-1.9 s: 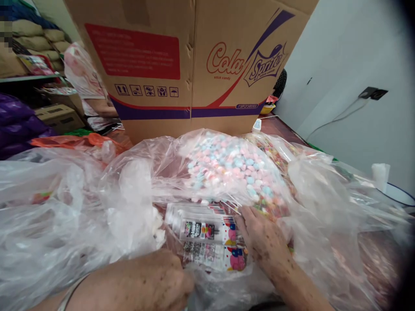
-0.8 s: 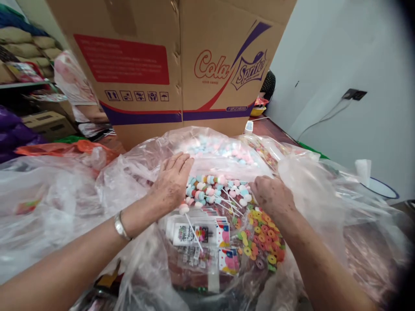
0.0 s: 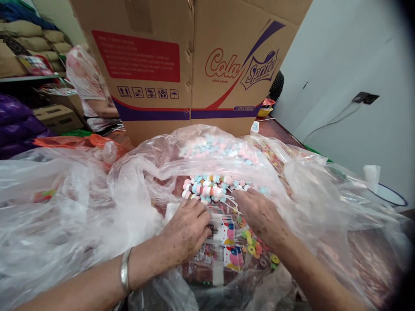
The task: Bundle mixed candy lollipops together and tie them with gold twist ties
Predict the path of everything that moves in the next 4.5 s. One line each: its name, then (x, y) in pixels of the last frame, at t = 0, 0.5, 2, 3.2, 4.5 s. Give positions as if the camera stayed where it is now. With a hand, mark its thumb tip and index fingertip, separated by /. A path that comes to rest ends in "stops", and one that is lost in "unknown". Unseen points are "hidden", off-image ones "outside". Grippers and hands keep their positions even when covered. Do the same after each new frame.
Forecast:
printed clear candy wrapper: (211, 232) (210, 228) (216, 227) (194, 207) (193, 210)
pastel marshmallow lollipop: hidden hidden hidden (230, 203) (230, 214)
left hand: (207, 227)/(208, 224) (213, 228)/(212, 221) (218, 229)/(208, 242) (193, 211)/(197, 217) (192, 210)/(190, 219)
right hand: (242, 202)/(237, 206) (244, 205)/(241, 208) (232, 229)/(227, 236) (280, 208)/(270, 207) (278, 219)/(267, 218)

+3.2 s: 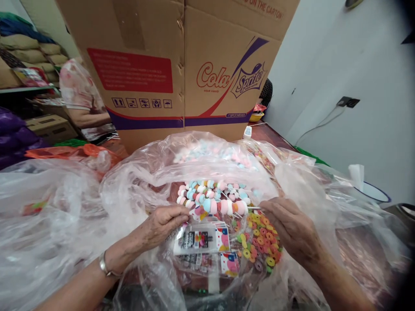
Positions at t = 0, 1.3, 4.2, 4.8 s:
printed clear candy wrapper: (188, 213) (187, 217) (207, 179) (206, 178)
pastel marshmallow lollipop: (222, 207) (222, 218) (215, 200) (214, 199)
left hand: (186, 217)/(191, 223) (185, 216)/(184, 225) (226, 168)/(217, 166) (221, 169)/(214, 173)
right hand: (269, 210)/(259, 209) (267, 221)/(257, 220) unknown

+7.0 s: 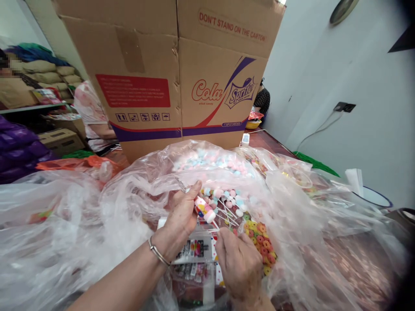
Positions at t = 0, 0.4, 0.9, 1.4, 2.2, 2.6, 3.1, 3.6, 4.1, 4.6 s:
printed clear candy wrapper: (195, 198) (194, 196) (195, 199) (202, 189) (198, 200) (197, 197) (207, 194) (221, 209) (208, 257) (241, 248)
pastel marshmallow lollipop: (204, 209) (202, 207) (202, 208) (208, 202) (205, 212) (201, 203) (208, 197) (221, 209) (208, 257) (241, 248)
left hand: (208, 180)/(201, 192) (201, 179)/(198, 188) (206, 181)/(199, 191) (200, 177)/(203, 185) (214, 188)/(209, 199) (214, 189)/(208, 200) (225, 206)/(233, 215) (232, 249)/(233, 256) (232, 247)/(240, 259) unknown
right hand: (223, 233)/(216, 235) (218, 228)/(213, 241) (219, 232)/(214, 240) (218, 226)/(216, 240) (217, 230)/(212, 241) (215, 233)/(211, 245) (219, 230)/(211, 241) (226, 223)/(225, 237) (226, 248)/(220, 257) (260, 224)/(275, 249)

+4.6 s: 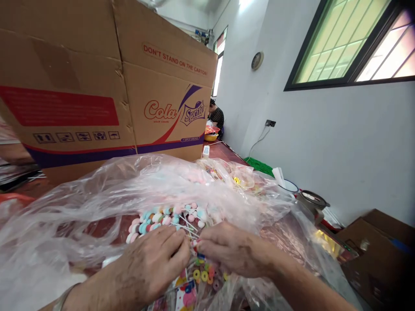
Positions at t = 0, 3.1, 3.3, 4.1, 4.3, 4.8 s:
printed clear candy wrapper: (187, 263) hidden (165, 300) (157, 307) (163, 304) (160, 293)
pastel marshmallow lollipop: (187, 263) hidden (165, 300) (157, 307) (163, 304) (160, 293)
gold twist tie: hidden (281, 221) (282, 215) (171, 252) (171, 259) (174, 254)
right hand: (204, 233)/(217, 253) (287, 226)/(285, 232) (287, 220)/(283, 227) (183, 258)/(184, 272) (184, 264)/(187, 280) (196, 256)/(195, 272)

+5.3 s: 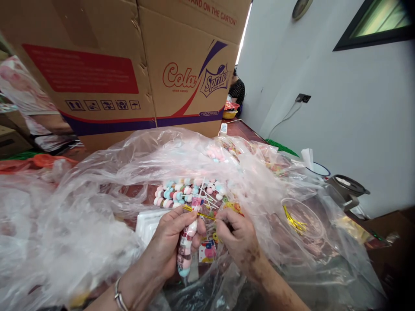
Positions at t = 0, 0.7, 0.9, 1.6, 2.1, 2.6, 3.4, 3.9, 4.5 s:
printed clear candy wrapper: (187, 241) (178, 238) (184, 239) (181, 243) (167, 256) (194, 226) (122, 222) hidden hidden
pastel marshmallow lollipop: (187, 241) (178, 238) (184, 239) (181, 243) (167, 256) (194, 226) (122, 222) hidden hidden
gold twist tie: (196, 213) (186, 211) (195, 213) (195, 214) (200, 214) (206, 214) hidden hidden hidden
gold twist tie: (212, 218) (336, 196) (308, 223) hidden hidden hidden hidden hidden hidden
left hand: (200, 212)/(195, 220) (194, 212)/(182, 216) (201, 214)/(189, 217) (204, 222)/(198, 226) (202, 254)/(196, 261) (204, 213)/(207, 210) (126, 240)/(137, 224) unknown
right hand: (220, 221)/(218, 231) (344, 222)/(335, 218) (331, 221)/(329, 226) (204, 223)/(202, 229) (202, 244)/(199, 249) (208, 191)/(205, 200) (169, 218)/(172, 223) unknown

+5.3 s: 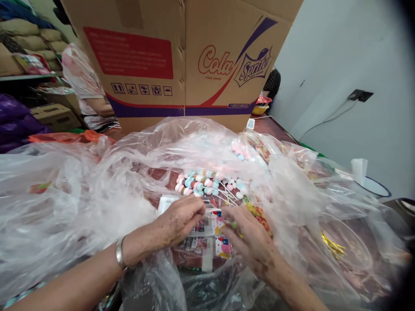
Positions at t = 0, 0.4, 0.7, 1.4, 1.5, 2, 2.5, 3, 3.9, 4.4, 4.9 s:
printed clear candy wrapper: (201, 225) (201, 224) (202, 224) (177, 223) (176, 222) (168, 211) (173, 217) (172, 214) (173, 214) (178, 216) hidden
pastel marshmallow lollipop: hidden hidden hidden (196, 188) (196, 188) (211, 200) (213, 217) (220, 209) (217, 211) (213, 217) (207, 224)
left hand: (200, 215)/(202, 220) (207, 231)/(199, 244) (202, 230)/(200, 241) (169, 221)/(172, 232) (169, 219)/(171, 231) (163, 213)/(166, 221) (171, 217)/(170, 225) (172, 214)/(167, 225) (173, 214)/(170, 226) (177, 212)/(174, 223) unknown
right hand: (229, 225)/(224, 219) (225, 227)/(223, 240) (225, 224)/(228, 243) (216, 190)/(214, 193) (217, 190)/(214, 194) (255, 205)/(248, 209) (261, 217)/(250, 219) (266, 212)/(257, 214) (261, 213)/(254, 218) (253, 215)/(247, 222) (245, 217)/(243, 229)

